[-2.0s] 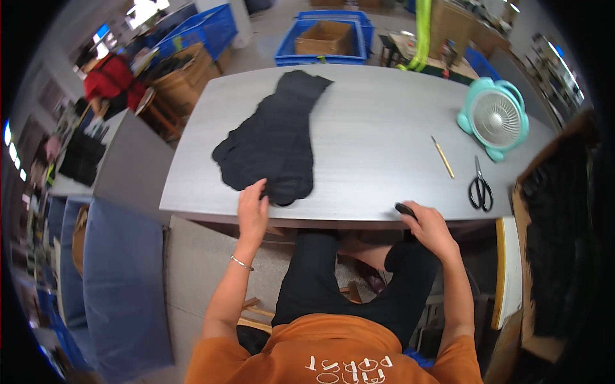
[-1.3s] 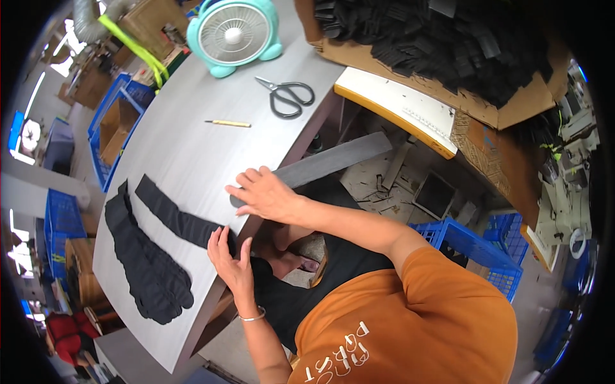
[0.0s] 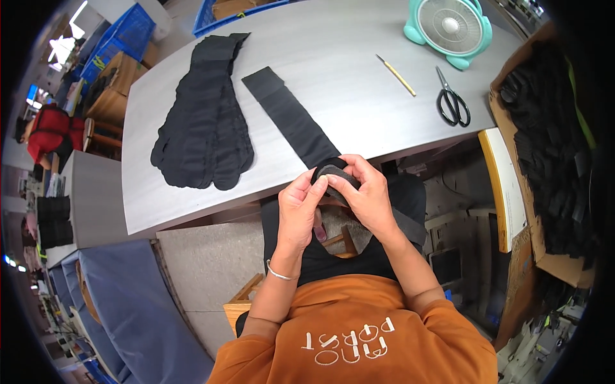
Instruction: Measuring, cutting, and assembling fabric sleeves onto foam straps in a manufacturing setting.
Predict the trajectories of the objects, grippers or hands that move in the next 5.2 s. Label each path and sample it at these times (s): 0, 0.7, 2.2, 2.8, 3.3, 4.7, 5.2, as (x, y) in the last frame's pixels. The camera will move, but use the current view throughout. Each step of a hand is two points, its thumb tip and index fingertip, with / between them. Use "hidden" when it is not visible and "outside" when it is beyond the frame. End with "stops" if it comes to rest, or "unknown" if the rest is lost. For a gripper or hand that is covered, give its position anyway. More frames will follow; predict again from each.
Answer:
black fabric sleeve: (293, 120) (304, 124) (306, 133) (304, 131) (305, 134) (318, 139) (317, 140)
gray foam strap: (386, 211) (397, 204) (371, 208) hidden hidden hidden (413, 237)
left hand: (324, 181)/(327, 170) (305, 183)/(307, 174) (358, 186)/(357, 191) (360, 184)/(358, 186) (361, 184)/(354, 187) (370, 193)/(369, 194) (363, 200)/(358, 200)
right hand: (330, 179)/(336, 161) (319, 184)/(328, 173) (364, 195)/(371, 188) (370, 197)/(373, 188) (368, 195)/(373, 190) (377, 198)/(376, 192) (373, 203)/(376, 197)

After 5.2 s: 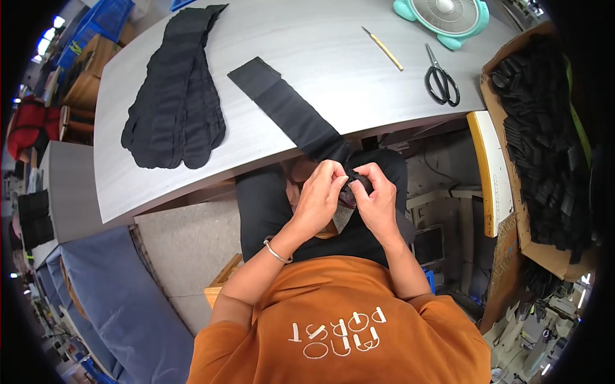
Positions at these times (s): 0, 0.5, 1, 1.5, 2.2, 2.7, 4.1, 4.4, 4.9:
gray foam strap: (396, 219) (379, 199) (361, 180) hidden hidden hidden hidden hidden hidden
left hand: (343, 178)/(337, 178) (356, 184)/(353, 180) (342, 174)/(339, 176) (353, 169)/(347, 170) (355, 152)/(371, 156) (359, 157)/(370, 160) (358, 152)/(368, 171) (368, 162)/(374, 177) (371, 146)/(377, 165)
right hand: (354, 182)/(357, 175) (363, 186)/(362, 180) (351, 176)/(355, 168) (360, 168)/(357, 163) (366, 158)/(371, 164) (363, 165)/(369, 164) (374, 158)/(374, 146) (370, 161)/(369, 157) (373, 152)/(376, 139)

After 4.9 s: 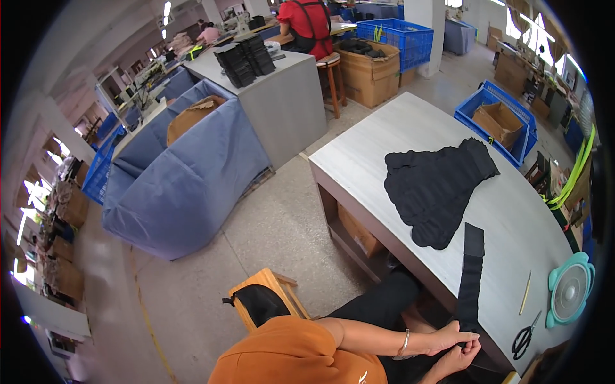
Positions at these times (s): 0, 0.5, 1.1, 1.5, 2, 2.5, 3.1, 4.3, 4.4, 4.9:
black fabric sleeve: (471, 278) (473, 268) (479, 272) (487, 271) (489, 274) (490, 277) (483, 274) (483, 280) (476, 276) (481, 283)
gray foam strap: hidden (453, 346) (452, 344) (463, 331) (470, 329) (468, 332) (462, 331) hidden hidden (460, 328)
left hand: (478, 334)/(467, 346) (480, 308)/(473, 327) (478, 323)/(471, 329) (486, 311)/(480, 317) (490, 310)/(483, 316) (491, 305)/(484, 316) (486, 307)/(479, 315) (489, 298)/(483, 313) (480, 298)/(474, 312) (481, 301)/(476, 313)
right hand: (467, 339)/(475, 335) (445, 339)/(470, 334) (443, 344)/(463, 332) (455, 332)/(470, 323) (450, 342)/(467, 331) (450, 340)/(473, 325) (452, 333)/(471, 319) (450, 329)/(469, 318) (444, 325)/(459, 313) (443, 335)/(459, 322)

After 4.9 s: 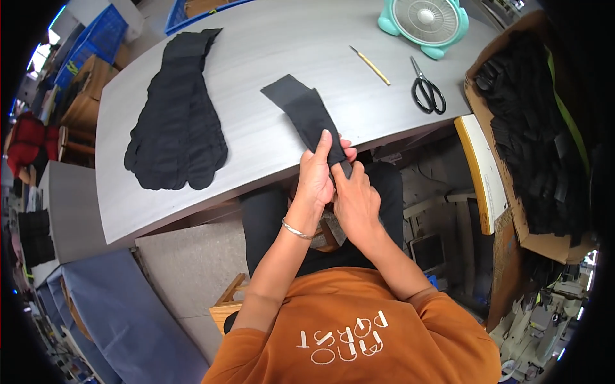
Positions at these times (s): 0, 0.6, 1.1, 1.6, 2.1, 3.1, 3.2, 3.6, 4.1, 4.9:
black fabric sleeve: (307, 117) (293, 100) (286, 98) (283, 93) (290, 100) (304, 101) (315, 90) (297, 96) (297, 101) (311, 87)
gray foam strap: (345, 169) (345, 156) (380, 186) (337, 155) (340, 151) (355, 159) (360, 153) (349, 159) (350, 157) (352, 154)
left hand: (327, 131)/(340, 141) (316, 111)/(327, 118) (318, 111)/(329, 119) (312, 117)/(326, 124) (317, 116)/(333, 125) (342, 114)/(348, 125) (346, 113)/(351, 126) (341, 112)/(345, 122) (342, 125)/(343, 135) (336, 104)/(343, 118)
right hand: (341, 188)/(338, 164) (338, 170)/(325, 139) (337, 158)/(334, 150) (327, 175)/(319, 145) (340, 168)/(330, 145) (351, 180)/(351, 147) (343, 175)/(348, 147) (338, 178)/(346, 155) (332, 171)/(339, 156) (343, 164)/(347, 141)

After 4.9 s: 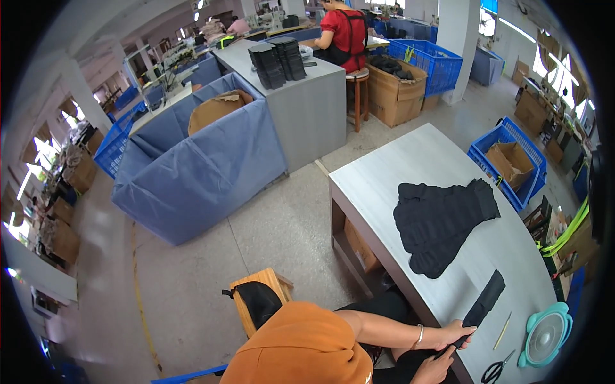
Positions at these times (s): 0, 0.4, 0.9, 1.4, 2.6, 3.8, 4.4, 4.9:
black fabric sleeve: (482, 305) (478, 301) (482, 318) (471, 329) (453, 337) (458, 325) (457, 329) (453, 334)
gray foam strap: (448, 349) (444, 349) (437, 361) (416, 366) (396, 374) (415, 368) (402, 370) (397, 375)
left hand: (477, 326)/(468, 333) (476, 324)/(466, 334) (471, 342)/(462, 351) (451, 352)/(447, 356) (443, 358)/(438, 362) (455, 331)/(454, 342) (449, 344)/(442, 353) (443, 355)/(437, 361)
right hand: (440, 348)/(454, 343) (437, 348)/(459, 337) (430, 356)/(453, 348) (497, 334)/(490, 329) (483, 309)/(474, 321) (424, 361)/(415, 359) (476, 333)/(468, 334) (485, 296)/(479, 308)

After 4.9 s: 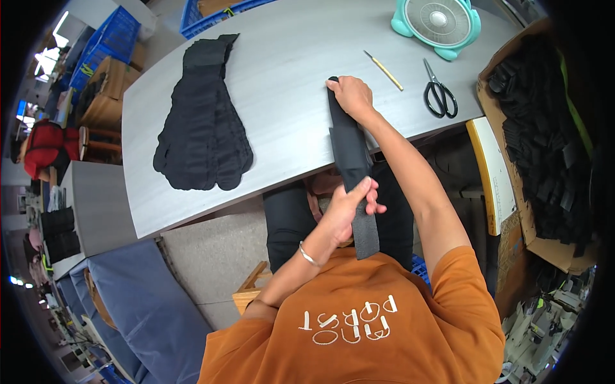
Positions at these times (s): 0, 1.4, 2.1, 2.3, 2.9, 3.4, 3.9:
black fabric sleeve: (349, 146) (346, 149) (345, 157) (344, 157) (335, 152) stops
gray foam strap: (366, 233) (359, 230) (354, 240) (352, 237) hidden hidden hidden
left hand: (366, 176)/(372, 183) (332, 162)/(373, 171) (364, 201)/(373, 208) (335, 168)/(374, 181) (360, 208)/(370, 208) (338, 192)/(349, 192) (323, 238)/(330, 231)
right hand: (325, 83)/(338, 93) (322, 82)/(339, 92) (323, 81)/(337, 91) (323, 79)/(337, 88) (307, 71)/(320, 79) (314, 66)/(328, 73) (322, 65)/(334, 74)

